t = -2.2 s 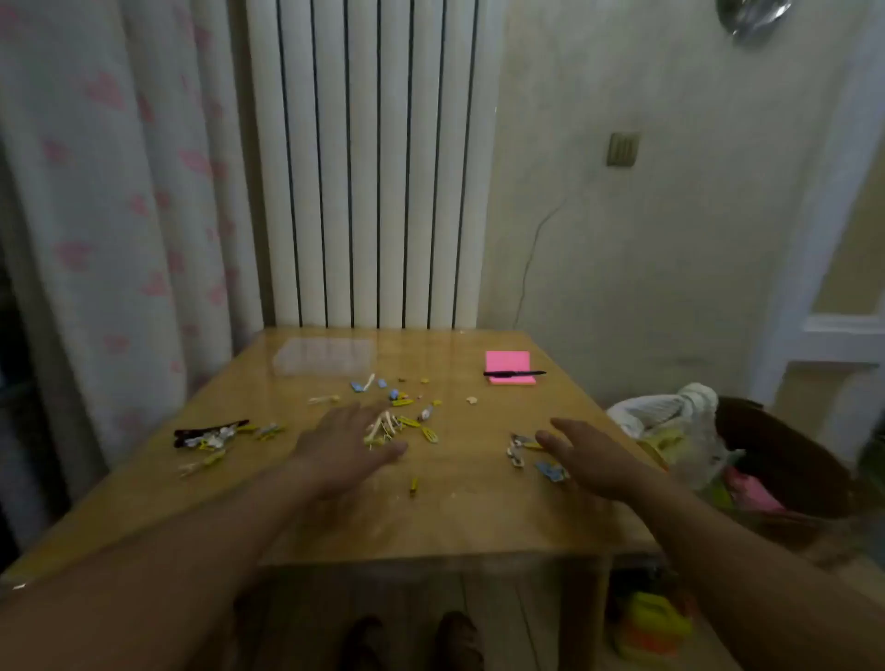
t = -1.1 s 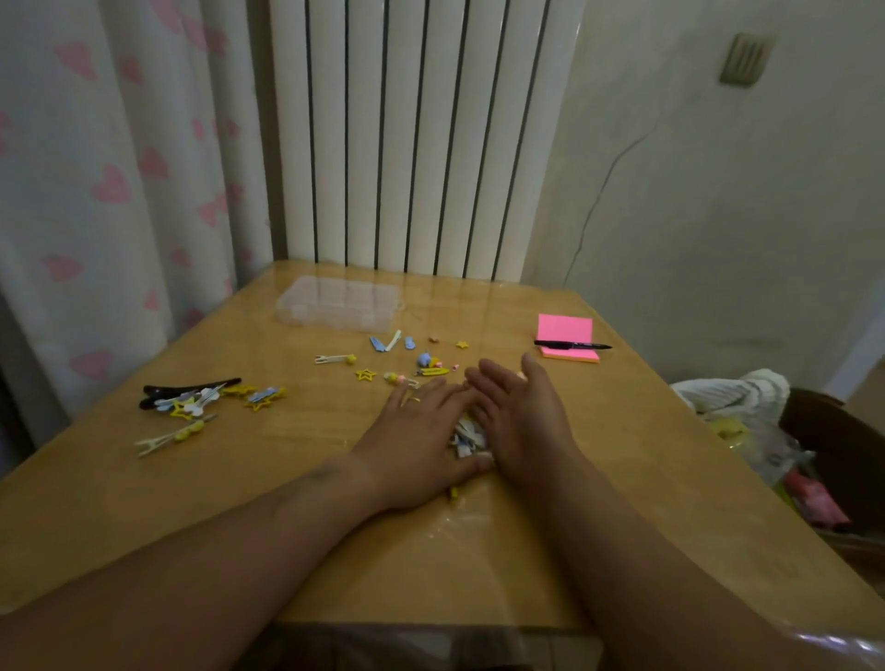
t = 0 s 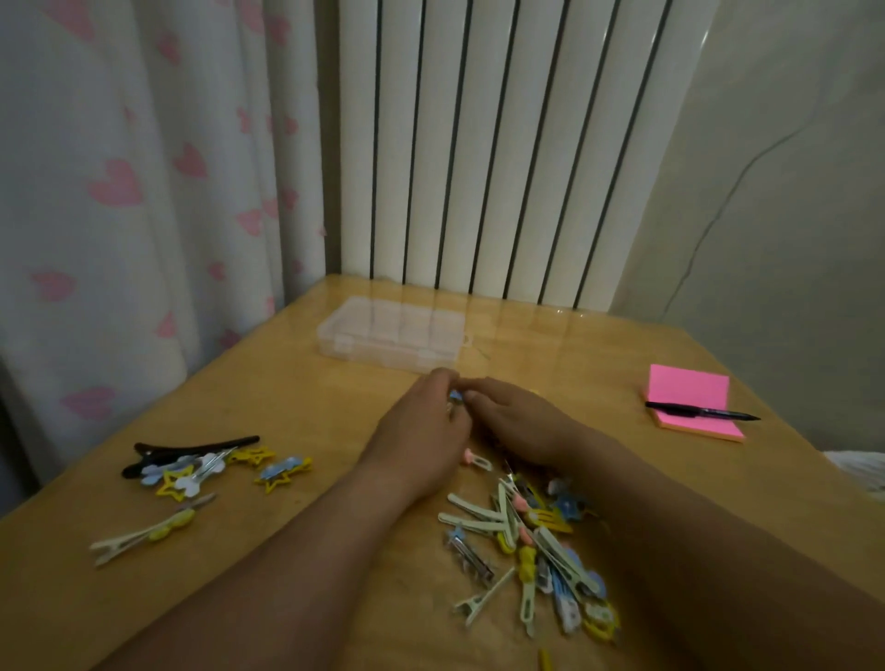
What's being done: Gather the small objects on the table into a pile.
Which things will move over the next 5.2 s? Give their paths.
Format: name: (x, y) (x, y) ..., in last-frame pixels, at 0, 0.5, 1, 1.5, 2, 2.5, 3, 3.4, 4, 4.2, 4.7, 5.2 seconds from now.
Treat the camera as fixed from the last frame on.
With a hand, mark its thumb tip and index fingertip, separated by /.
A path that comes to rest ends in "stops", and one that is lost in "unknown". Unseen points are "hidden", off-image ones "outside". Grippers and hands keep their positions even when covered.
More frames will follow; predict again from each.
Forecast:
pile of colorful hair clips: (528, 540) (531, 529) (517, 554) (512, 536) (500, 531) (462, 505) (488, 530) (495, 541) (477, 538) (488, 546) (458, 550) (476, 554)
long black hair clip: (191, 451) (191, 451) (191, 451) (191, 451) (223, 448) (413, 465) hidden hidden hidden hidden hidden hidden
left hand: (463, 398)/(459, 370) (494, 423)/(517, 422) (530, 431)/(542, 448) (410, 420)/(452, 416) (261, 465)/(237, 419) (421, 472)/(407, 436) (481, 445)/(488, 434) outside/(512, 468) (538, 625)/(523, 450) outside/(523, 458) outside/(516, 459) (559, 659)/(519, 484)
right hand: (467, 391)/(452, 384) (534, 399)/(531, 381) (511, 491)/(491, 456) (697, 431)/(682, 444) (516, 566)/(509, 454) (454, 560)/(477, 455) (506, 484)/(503, 447) (515, 666)/(518, 471) (494, 527)/(482, 483) (517, 507)/(509, 468) (506, 510)/(484, 494) (548, 488)/(511, 471)

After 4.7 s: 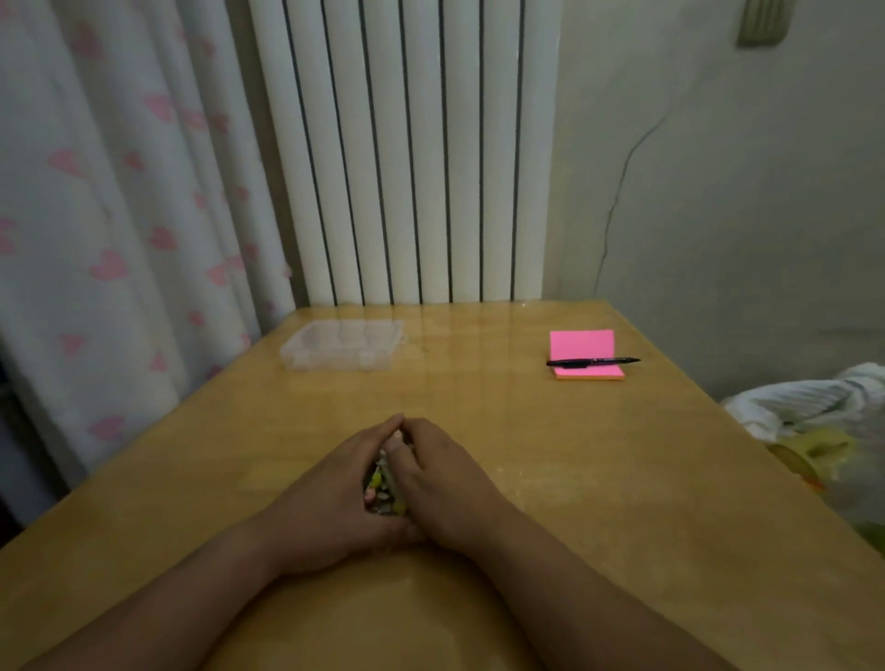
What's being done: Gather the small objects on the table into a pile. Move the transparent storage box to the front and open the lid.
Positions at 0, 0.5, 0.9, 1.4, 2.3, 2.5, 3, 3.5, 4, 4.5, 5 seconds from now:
clear plastic storage box: (343, 343) (343, 343) (343, 343) (343, 343) (343, 343) (343, 343) (342, 346) (346, 347) (473, 388) (485, 403) (485, 404)
pile of colorful hair clips: (386, 484) (404, 486) (400, 485) (410, 487) (403, 495) stops
left hand: (429, 534)/(406, 406) (432, 524)/(414, 424) (433, 520)/(416, 426) (425, 526)/(414, 422) (331, 380)/(352, 399) (305, 358)/(312, 369) (305, 360)/(285, 335) (305, 358)/(302, 350) (408, 378)/(403, 381) (460, 430)/(439, 370) (466, 415)/(453, 371)
right hand: (393, 437)/(390, 435) (422, 418)/(406, 416) (410, 439)/(405, 434) (395, 457)/(411, 422) (409, 367)/(397, 394) (395, 353)/(401, 374) (367, 371)/(383, 328) (378, 365)/(402, 336) (506, 410)/(536, 376) (507, 444)/(545, 397) (502, 447)/(553, 397)

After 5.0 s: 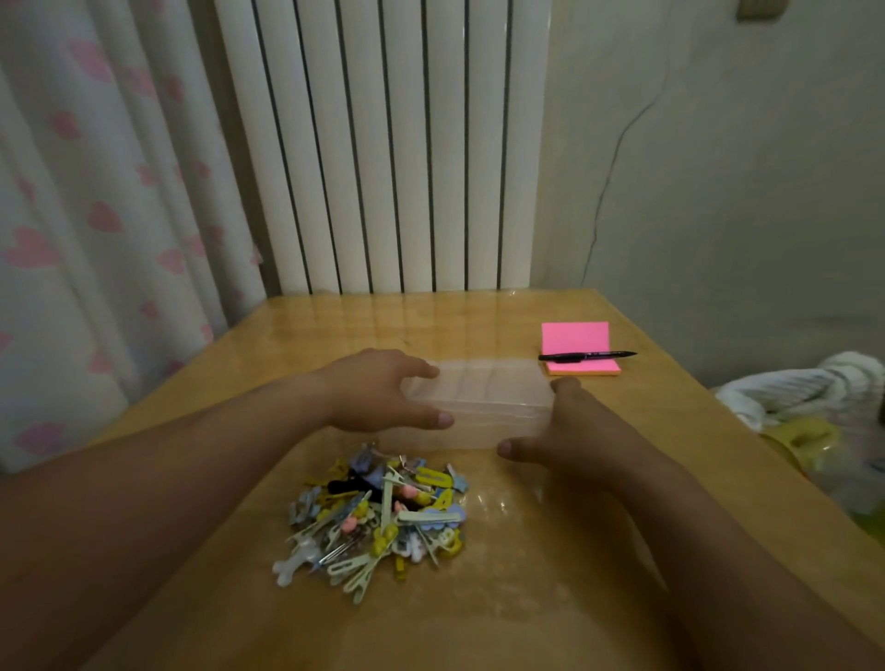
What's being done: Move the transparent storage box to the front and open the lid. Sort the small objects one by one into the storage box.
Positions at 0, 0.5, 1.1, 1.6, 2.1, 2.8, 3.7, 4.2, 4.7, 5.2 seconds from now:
clear plastic storage box: (473, 405) (466, 401) (452, 402) stops
cream clip with pink decoration: hidden hidden (391, 454) (399, 454) (437, 439) (457, 374) (416, 393) (396, 401) stops
cream clip with yellow decoration: hidden hidden hidden hidden hidden hidden hidden (376, 459) (384, 458) (424, 352)
left hand: (453, 420)/(437, 369) (421, 292)/(404, 311) (375, 349)/(366, 375) (336, 404)/(341, 415) (336, 402)/(346, 416) (343, 399)/(349, 417) (325, 393)/(334, 409) (332, 393)/(338, 414) stops
right hand: (493, 455)/(546, 397) (500, 410)/(551, 381) (514, 378)/(555, 363) (405, 468)/(402, 455) (414, 450)/(418, 461) (440, 372)/(445, 378) (406, 389)/(424, 396) (391, 417)/(394, 425) (382, 449)/(397, 455) (432, 359)/(431, 372)

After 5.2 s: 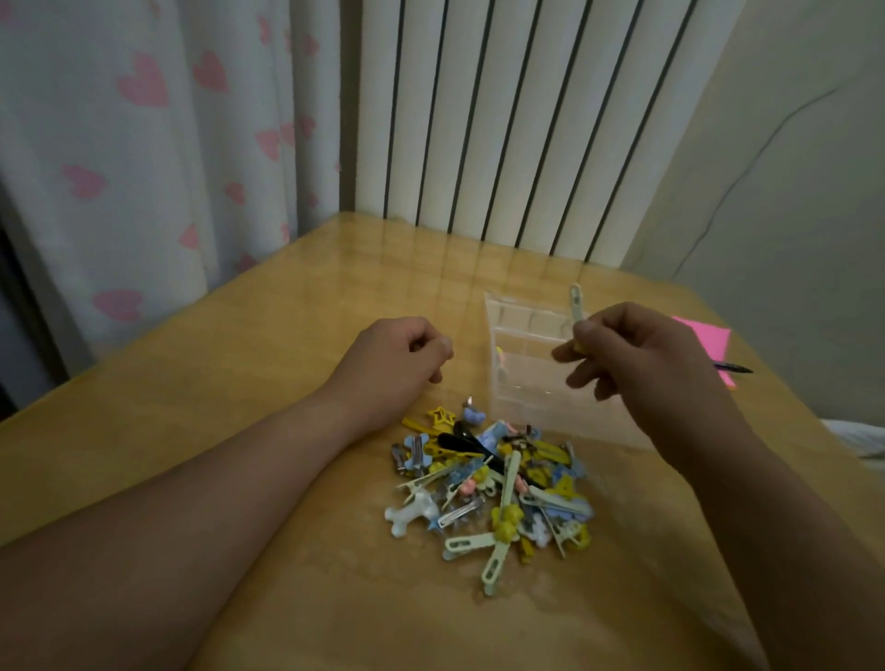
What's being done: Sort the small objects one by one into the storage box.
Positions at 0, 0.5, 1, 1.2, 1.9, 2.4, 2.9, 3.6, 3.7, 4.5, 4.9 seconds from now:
cream clip with yellow decoration: (578, 317) (526, 338) (514, 365) stops
yellow hair clip with metal prong: hidden hidden hidden hidden (542, 444) (585, 361) (549, 339) (535, 369) stops
yellow hair clip with metal prong: hidden hidden hidden hidden hidden hidden hidden hidden (528, 459) (531, 444) (579, 325)
left hand: (443, 338)/(446, 362) (444, 336)/(444, 360) (442, 337)/(443, 360) (440, 335)/(440, 360) (453, 351)/(457, 371) (493, 380)/(512, 369) (462, 346)/(467, 323) (461, 350)/(465, 336) (460, 348)/(464, 337) (461, 353)/(468, 360) (460, 352)/(467, 364)
right hand: (583, 327)/(576, 342) (526, 347)/(536, 360) (516, 363)/(536, 373) (523, 340)/(531, 351) (546, 451)/(541, 443) (586, 358)/(588, 368) (551, 340)/(555, 339) (561, 334)/(565, 344) (556, 359)/(559, 371) (517, 412)/(542, 426) (586, 319)/(592, 321)

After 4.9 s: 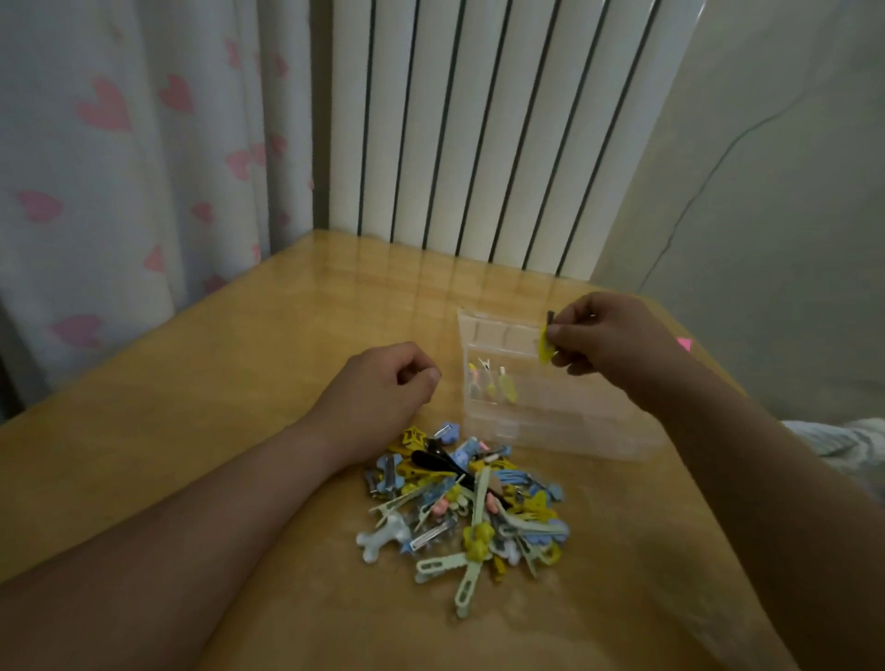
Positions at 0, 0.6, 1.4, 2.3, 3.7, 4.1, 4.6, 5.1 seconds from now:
yellow hair clip with metal prong: (548, 340) (517, 387) stops
blue and cream hair clip: (535, 526) (535, 526) (521, 524) (500, 438) (528, 385) stops
yellow snap hair clip: hidden hidden hidden hidden (539, 518) (539, 518) (514, 502) (566, 359)
right hand: (554, 335)/(559, 336) (522, 363)/(534, 369) (528, 548)/(515, 518) (507, 456)/(510, 464) (562, 337)/(559, 347) (531, 486)/(530, 478) (523, 514)/(527, 502) (575, 358)/(574, 368)

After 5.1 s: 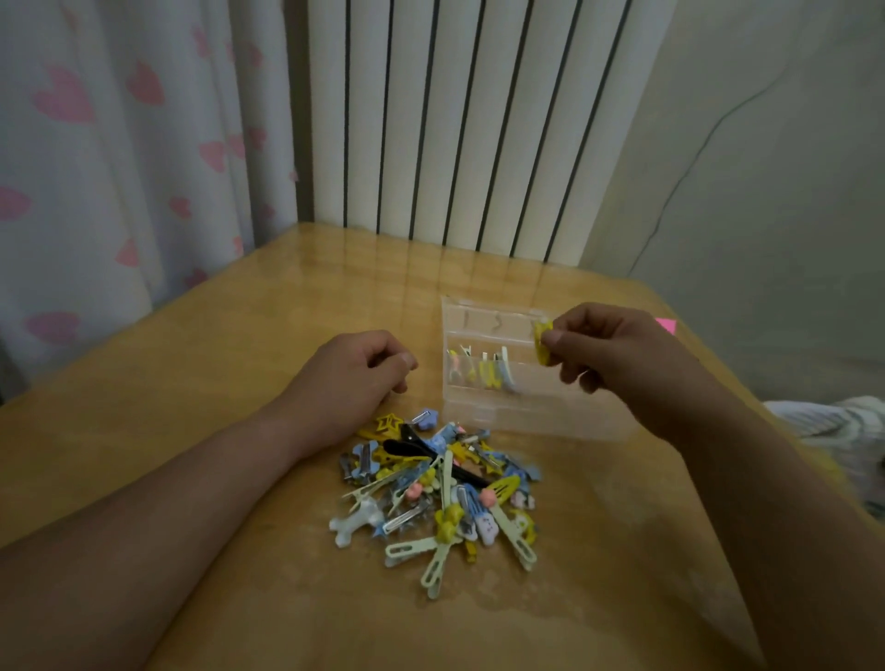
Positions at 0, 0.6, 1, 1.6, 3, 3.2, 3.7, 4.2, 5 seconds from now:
yellow snap hair clip: (542, 342) (488, 369) stops
yellow snap hair clip: (503, 488) (503, 488) (503, 488) (507, 489) (490, 365) (492, 376) stops
long cream clip with pink flower: (509, 527) (509, 527) (509, 527) (509, 527) (509, 527) (509, 527) (509, 527) (506, 530) (545, 356)
left hand: (405, 355)/(415, 371) (405, 354)/(414, 370) (406, 355)/(413, 371) (402, 353)/(412, 367) (405, 353)/(412, 368) (406, 353)/(412, 369) (398, 352)/(408, 365) (400, 353)/(410, 367) (423, 366)/(440, 348)
right hand: (550, 340)/(550, 350) (495, 349)/(502, 353) (515, 349)/(519, 355) (503, 490)/(491, 470) (486, 346)/(508, 357) (501, 324)/(516, 343) (517, 360)/(524, 376) (482, 547)/(507, 514) (545, 349)/(548, 364)

